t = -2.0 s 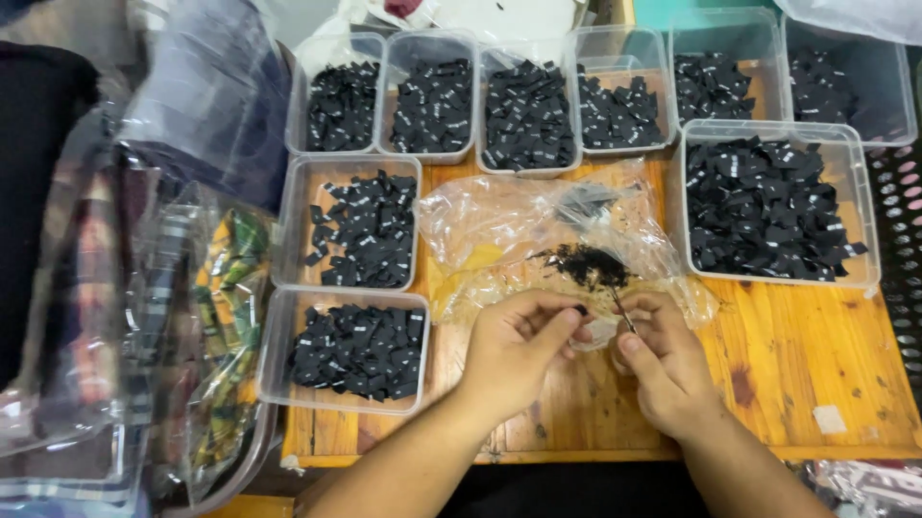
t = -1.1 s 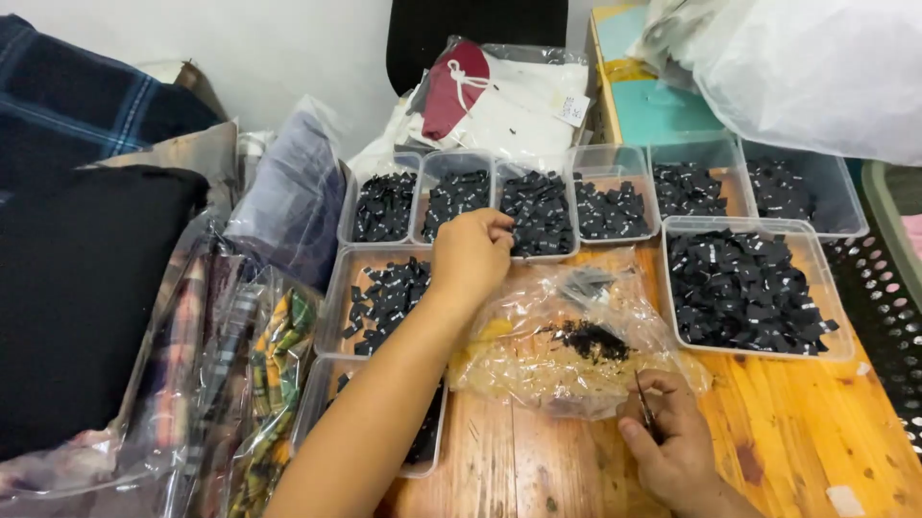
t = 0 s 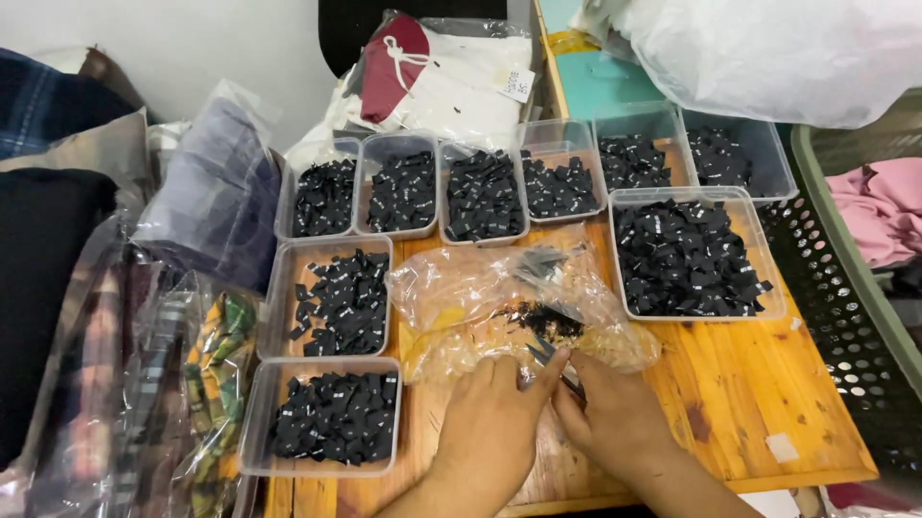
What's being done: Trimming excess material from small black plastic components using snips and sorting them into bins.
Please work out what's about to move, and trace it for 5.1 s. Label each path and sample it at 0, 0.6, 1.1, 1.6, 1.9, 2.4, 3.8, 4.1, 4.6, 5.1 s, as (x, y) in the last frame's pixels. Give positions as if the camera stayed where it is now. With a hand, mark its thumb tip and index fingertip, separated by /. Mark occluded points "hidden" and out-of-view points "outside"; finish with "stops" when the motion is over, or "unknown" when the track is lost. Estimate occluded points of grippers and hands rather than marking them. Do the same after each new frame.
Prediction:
black metal thread snips: (559, 373) (611, 373) (664, 261) (673, 250) (687, 282) (591, 372) (562, 378) (555, 382) stops
small black tag piece: hidden hidden hidden hidden hidden (547, 367) (526, 365) stops
left hand: (517, 411)/(561, 351) (527, 371)/(532, 361) (538, 368)/(552, 348) (537, 372)/(549, 352) (547, 379)/(551, 352) (540, 381)/(543, 356) (523, 369)/(529, 368) stops
right hand: (559, 390)/(567, 357) (632, 381)/(610, 341) (664, 274)/(651, 251) (666, 256)/(665, 243) (639, 298)/(639, 303) (561, 370)/(557, 353) (574, 393)/(561, 394) (567, 402)/(558, 392) stops

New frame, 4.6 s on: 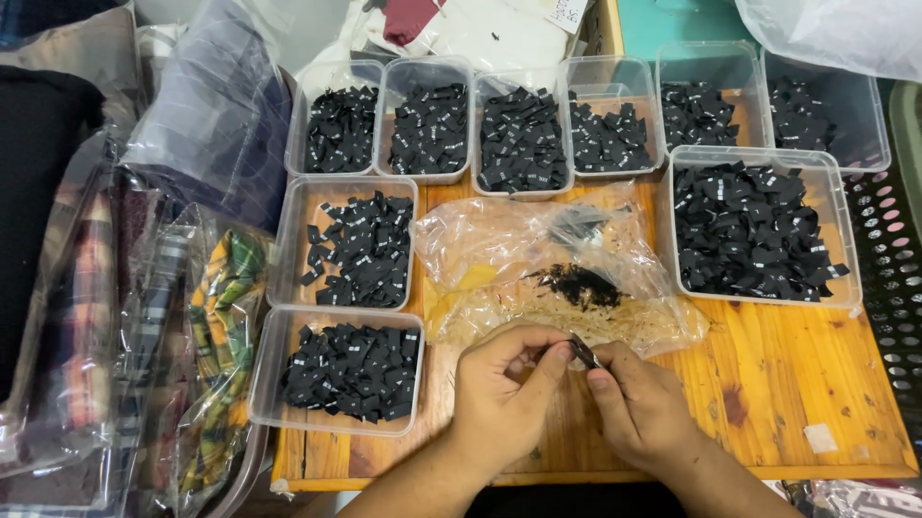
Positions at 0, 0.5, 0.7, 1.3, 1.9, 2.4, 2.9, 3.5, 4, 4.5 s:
black metal thread snips: (585, 353) (584, 354) (583, 354) (583, 352) (582, 350) (581, 350) (591, 329) (608, 342) (616, 348) (613, 348)
left hand: (566, 348)/(570, 342) (566, 349)/(571, 345) (568, 348)/(573, 345) (566, 345)/(571, 342) (566, 343)/(572, 340) (567, 344)/(573, 343) (564, 336)/(568, 330) (574, 346)/(575, 330) (572, 349)/(569, 309) (568, 351)/(568, 304)
right hand: (596, 374)/(588, 362) (595, 375)/(587, 365) (596, 373)/(589, 368) (594, 371)/(591, 367) (594, 369)/(593, 364) (594, 368)/(592, 365) (606, 345)/(597, 363) (595, 361)/(596, 328) (597, 358)/(587, 338) (594, 357)/(588, 343)

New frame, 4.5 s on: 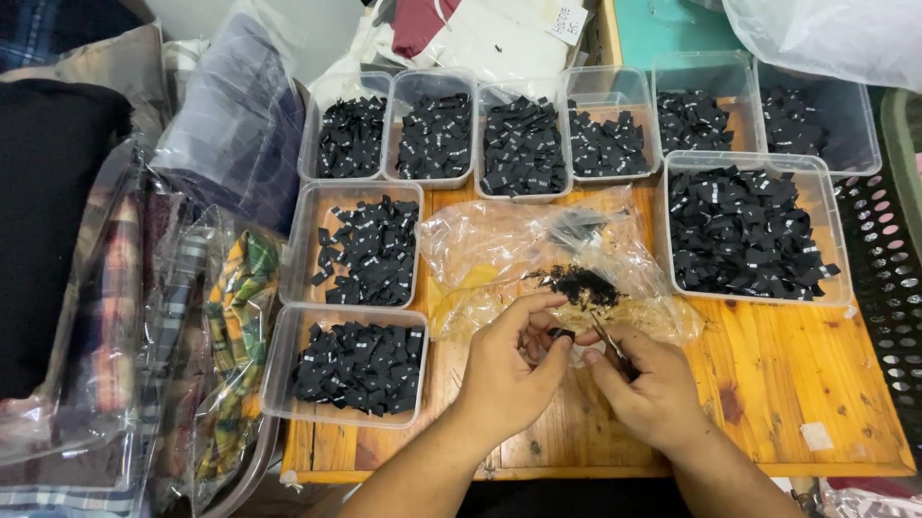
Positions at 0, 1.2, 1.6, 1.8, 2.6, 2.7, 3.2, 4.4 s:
black metal thread snips: (609, 344) (634, 328) (624, 338) (634, 334) (626, 334) (628, 332) (623, 336) (580, 348)
small black tag piece: (562, 334) (582, 329) (560, 325) (565, 328) (576, 353) (578, 352) (577, 336) (563, 337)
left hand: (564, 344)/(565, 299) (580, 351)/(579, 322) (564, 337)/(564, 325) (567, 343)/(573, 330) (560, 339)/(579, 351) (558, 338)/(579, 351) (576, 347)/(575, 332) (561, 347)/(558, 333)
right hand: (591, 353)/(586, 339) (590, 345)/(591, 336) (594, 348)/(591, 337) (600, 343)/(595, 335) (593, 341)/(594, 345) (595, 341)/(595, 346) (593, 339)/(592, 339) (594, 368)/(583, 369)

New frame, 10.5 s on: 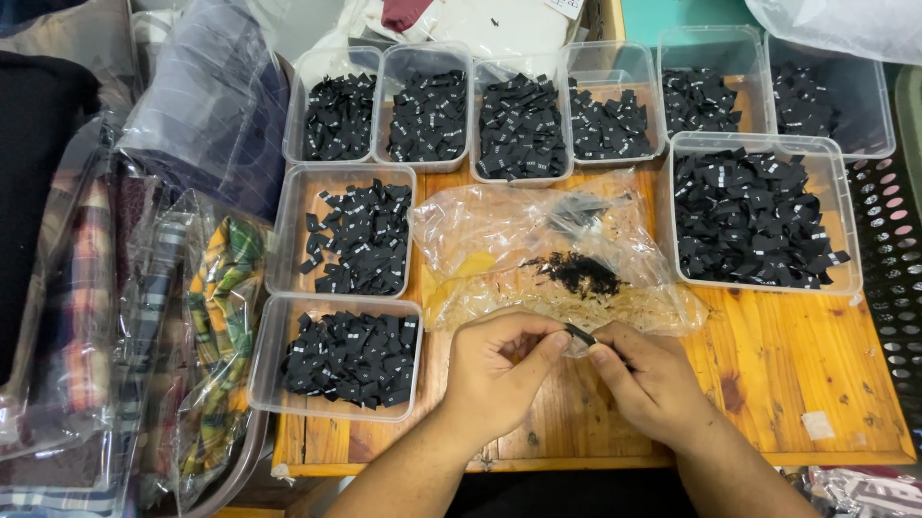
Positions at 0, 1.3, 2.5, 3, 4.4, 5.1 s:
black metal thread snips: (582, 335) (575, 327) (578, 328) (578, 328) (628, 331) (666, 239)
small black tag piece: (568, 329) (555, 315) (558, 315) (561, 317) (577, 325) hidden
left hand: (566, 338)/(566, 331) (550, 320)/(555, 315) (552, 323)/(556, 314) (556, 325)/(558, 316) (575, 336)/(580, 325) (578, 342)/(585, 336)
right hand: (599, 348)/(591, 355) (592, 346)/(582, 352) (594, 343)/(583, 349) (594, 343)/(584, 355) (597, 343)/(599, 322) (620, 225)/(621, 224)

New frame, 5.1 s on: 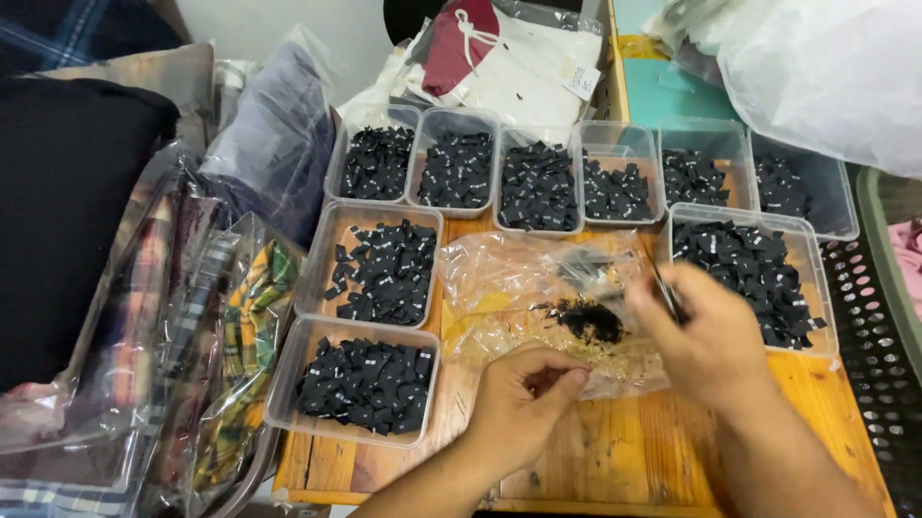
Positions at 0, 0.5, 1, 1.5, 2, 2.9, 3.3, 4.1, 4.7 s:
black metal thread snips: (666, 292) (595, 195) (651, 192) (750, 274) (723, 280) (736, 262) (748, 278) (658, 344) (645, 350)
small black tag piece: hidden hidden hidden hidden hidden hidden (694, 283) (599, 342) (599, 355)
left hand: (586, 379)/(592, 374) (586, 378)/(596, 371) (580, 375)/(587, 359) (577, 380)/(581, 350) (575, 377)/(578, 348) (575, 373)/(581, 347) (607, 363)/(612, 348) (597, 350)/(580, 315) (598, 363)/(603, 348)
right hand: (626, 276)/(626, 277) (577, 207)/(581, 211) (647, 199)/(644, 179) (731, 289)/(728, 273) (708, 305)/(719, 277) (717, 267)/(711, 269) (696, 300)/(689, 302) (621, 358)/(614, 348) (609, 359)/(604, 361)

